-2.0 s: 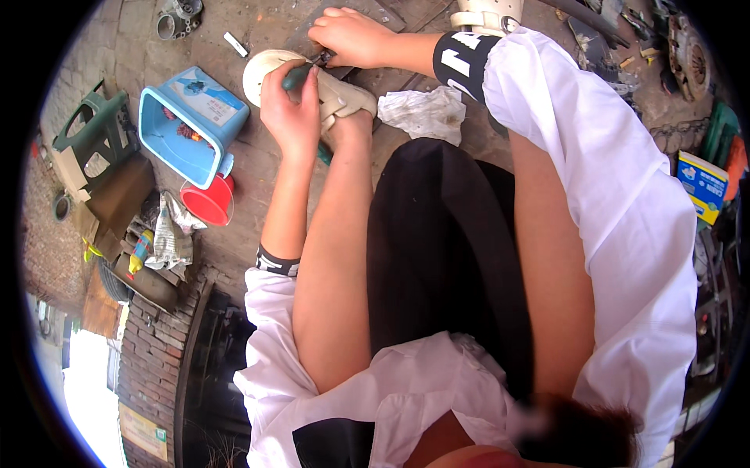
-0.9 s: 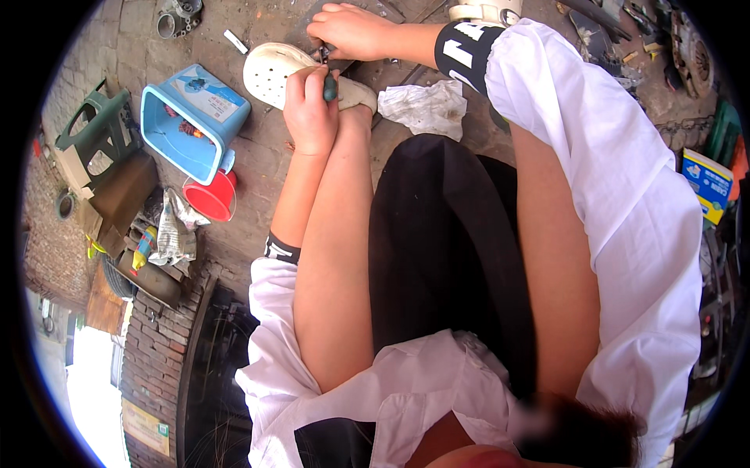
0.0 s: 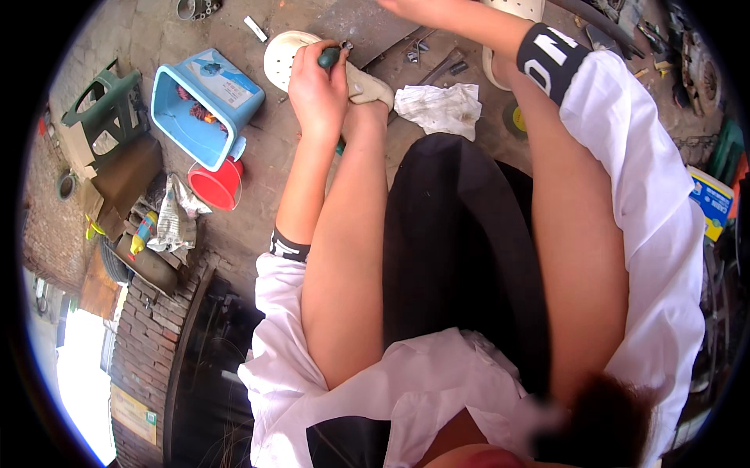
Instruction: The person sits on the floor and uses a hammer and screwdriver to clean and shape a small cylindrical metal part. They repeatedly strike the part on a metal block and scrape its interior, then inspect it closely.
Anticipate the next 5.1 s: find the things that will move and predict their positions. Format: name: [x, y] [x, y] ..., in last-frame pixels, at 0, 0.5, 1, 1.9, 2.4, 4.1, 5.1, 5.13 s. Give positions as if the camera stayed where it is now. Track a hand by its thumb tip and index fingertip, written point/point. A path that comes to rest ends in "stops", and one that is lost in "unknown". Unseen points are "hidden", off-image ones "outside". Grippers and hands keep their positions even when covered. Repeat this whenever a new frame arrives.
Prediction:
green-handled flathead screwdriver: [330, 56] [341, 55] [357, 46] [304, 51] [382, 20] [346, 430] stops
small hollow metal cylinder: [347, 47] [347, 47] hidden hidden hidden [356, 428] stops
long-handled steel hammer: [595, 19] outside outside [414, 3] outside outside stops
left hand: [344, 50]/[332, 46] [354, 50]/[344, 43] [359, 49]/[350, 41] [320, 43]/[303, 44] [370, 34]/[360, 15] [371, 443]/[341, 440] stops
right hand: outside outside [446, 14]/[469, 2] [402, 38]/[414, 9] outside [366, 433]/[347, 450] [371, 444]/[356, 421] [370, 445]/[356, 421]

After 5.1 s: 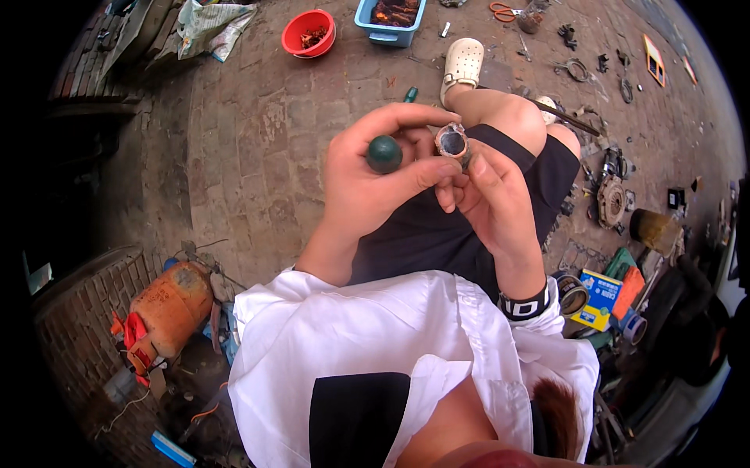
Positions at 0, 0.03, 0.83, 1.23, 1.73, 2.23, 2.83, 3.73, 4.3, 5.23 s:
green-handled flathead screwdriver: [384, 153] [384, 154] [393, 173] [416, 178] [419, 167] [434, 156] [404, 194] [346, 158] stops
small hollow metal cylinder: [451, 142] [452, 142] [453, 158] [462, 158] [455, 148] [441, 140] [301, 156] [305, 145] [312, 146] [306, 150]
left hand: [449, 168]/[445, 117] [448, 169]/[445, 116] [446, 181]/[449, 133] [460, 181]/[466, 136] [456, 169]/[460, 129] [430, 160]/[429, 120] [261, 137]/[311, 147] [262, 125]/[313, 142] [277, 117]/[320, 138] [279, 122]/[310, 147]
right hand: [482, 155]/[435, 145] [483, 153]/[435, 146] [479, 154]/[428, 139] [481, 152]/[437, 142] [472, 145]/[433, 142] [446, 175]/[478, 143] [429, 204]/[432, 169] [366, 172]/[377, 163] [362, 168]/[362, 152] [339, 174]/[349, 158]

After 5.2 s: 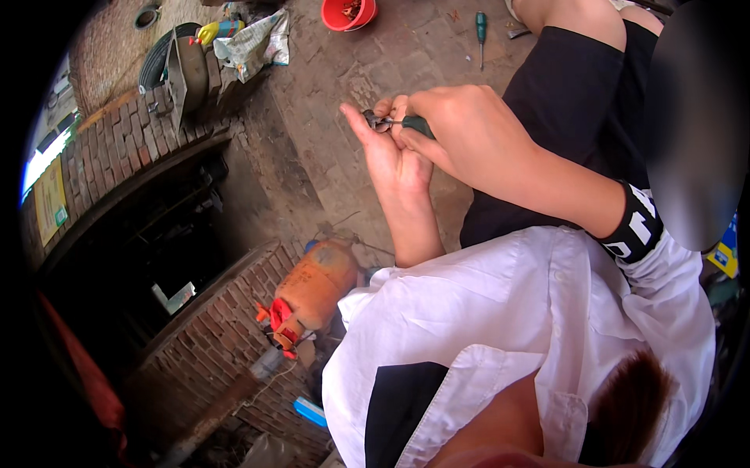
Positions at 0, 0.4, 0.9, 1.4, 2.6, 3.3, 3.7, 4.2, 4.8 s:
green-handled flathead screwdriver: [412, 123] [403, 115] [400, 123] [409, 113] [421, 113] [426, 127] [440, 113] [523, 112] [504, 152]
small hollow metal cylinder: [376, 121] [369, 113] [367, 121] [375, 113] [383, 109] [388, 119] [382, 111] [401, 124] [404, 138]
left hand: [338, 106]/[378, 117] [326, 102]/[370, 108] [327, 104]/[366, 119] [331, 98]/[374, 110] [347, 95]/[390, 107] [355, 99]/[399, 118] [350, 101]/[397, 112] [434, 87]/[413, 102] [416, 94]/[401, 115]
right hand: [408, 137]/[414, 117] [416, 126]/[411, 105] [404, 138]/[398, 118] [415, 129]/[411, 110] [421, 125]/[417, 107] [430, 135]/[416, 117] [439, 124]/[435, 104] [521, 125]/[514, 99] [505, 170]/[502, 132]

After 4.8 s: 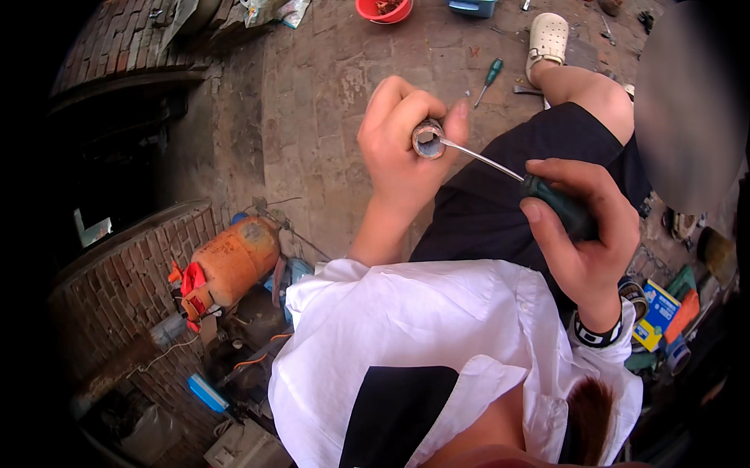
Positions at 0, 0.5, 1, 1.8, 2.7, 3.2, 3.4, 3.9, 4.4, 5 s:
green-handled flathead screwdriver: [533, 186] [523, 189] [529, 192] [487, 146] [511, 178] [498, 178] [514, 176] [498, 179] [492, 178] [493, 168]
small hollow metal cylinder: [429, 139] [433, 154] [441, 162] [469, 154] [437, 133] [427, 133] [421, 129] [426, 130] [421, 137] [417, 141]
left hand: [460, 106]/[438, 118] [468, 122]/[442, 136] [470, 136]/[445, 145] [440, 100]/[487, 129] [408, 86]/[445, 128] [394, 91]/[430, 125] [390, 88]/[427, 125] [393, 87]/[433, 121] [398, 95]/[423, 127] [396, 102]/[413, 135]
right hand: [526, 201]/[541, 170] [517, 204]/[528, 172] [527, 207]/[536, 174] [471, 176]/[491, 145] [515, 190]/[523, 177] [500, 188]/[515, 172] [506, 189]/[525, 171] [502, 192]/[513, 173] [500, 188]/[507, 174] [502, 178]/[511, 167]

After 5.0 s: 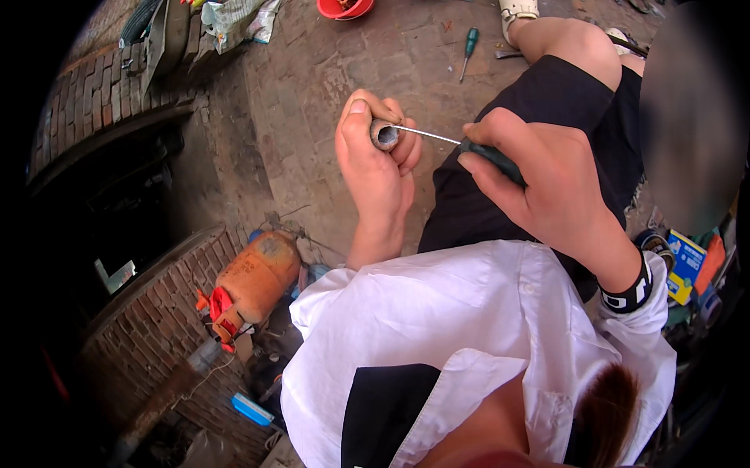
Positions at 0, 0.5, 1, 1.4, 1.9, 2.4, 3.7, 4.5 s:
green-handled flathead screwdriver: [468, 146] [466, 150] [474, 149] [473, 149] [468, 164] [470, 155] [464, 120] [463, 113]
small hollow metal cylinder: [384, 135] [385, 139] [393, 142] [393, 148] [388, 153] [383, 151] [372, 120] [435, 116]
left hand: [354, 100]/[379, 129] [356, 105]/[382, 134] [365, 107]/[388, 137] [365, 112]/[388, 140] [363, 114]/[385, 143] [356, 108]/[383, 138] [322, 87]/[378, 112] [403, 90]/[458, 121]
right hand: [480, 154]/[487, 141] [473, 164]/[488, 143] [469, 166]/[495, 148] [471, 161]/[486, 143] [473, 181]/[487, 164] [470, 177]/[485, 157] [469, 137]/[466, 101] [438, 132]/[456, 114]

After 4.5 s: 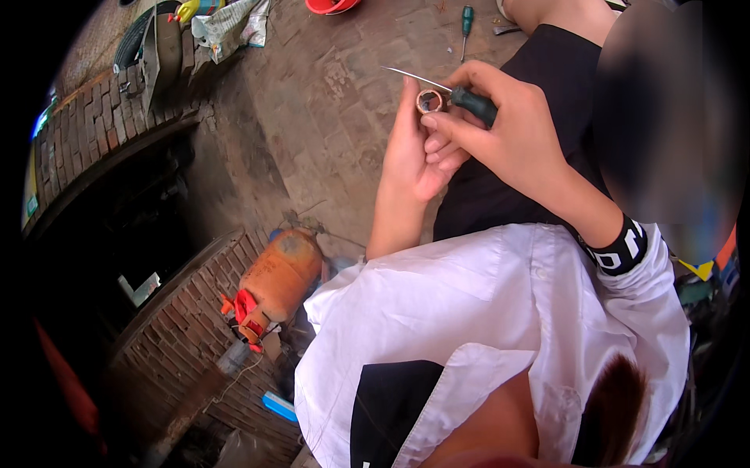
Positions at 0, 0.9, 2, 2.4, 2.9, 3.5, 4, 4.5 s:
green-handled flathead screwdriver: [458, 96] [469, 109] [466, 108] [482, 120] [475, 136] [480, 151] [489, 147] [500, 141]
small hollow metal cylinder: [430, 102] [427, 112] [420, 113] [399, 100] [391, 125] [384, 138] [397, 137] [404, 129]
left hand: [396, 78]/[454, 104] [373, 97]/[436, 90] [382, 98]/[430, 99] [367, 95]/[414, 84] [339, 104]/[401, 116] [327, 112]/[394, 127] [343, 102]/[404, 131] [348, 93]/[412, 125]
right hand: [434, 118]/[451, 97] [451, 128]/[447, 94] [455, 126]/[456, 85] [494, 133]/[494, 109] [479, 152]/[482, 124] [476, 166]/[469, 136] [491, 162]/[474, 131] [496, 158]/[486, 125]

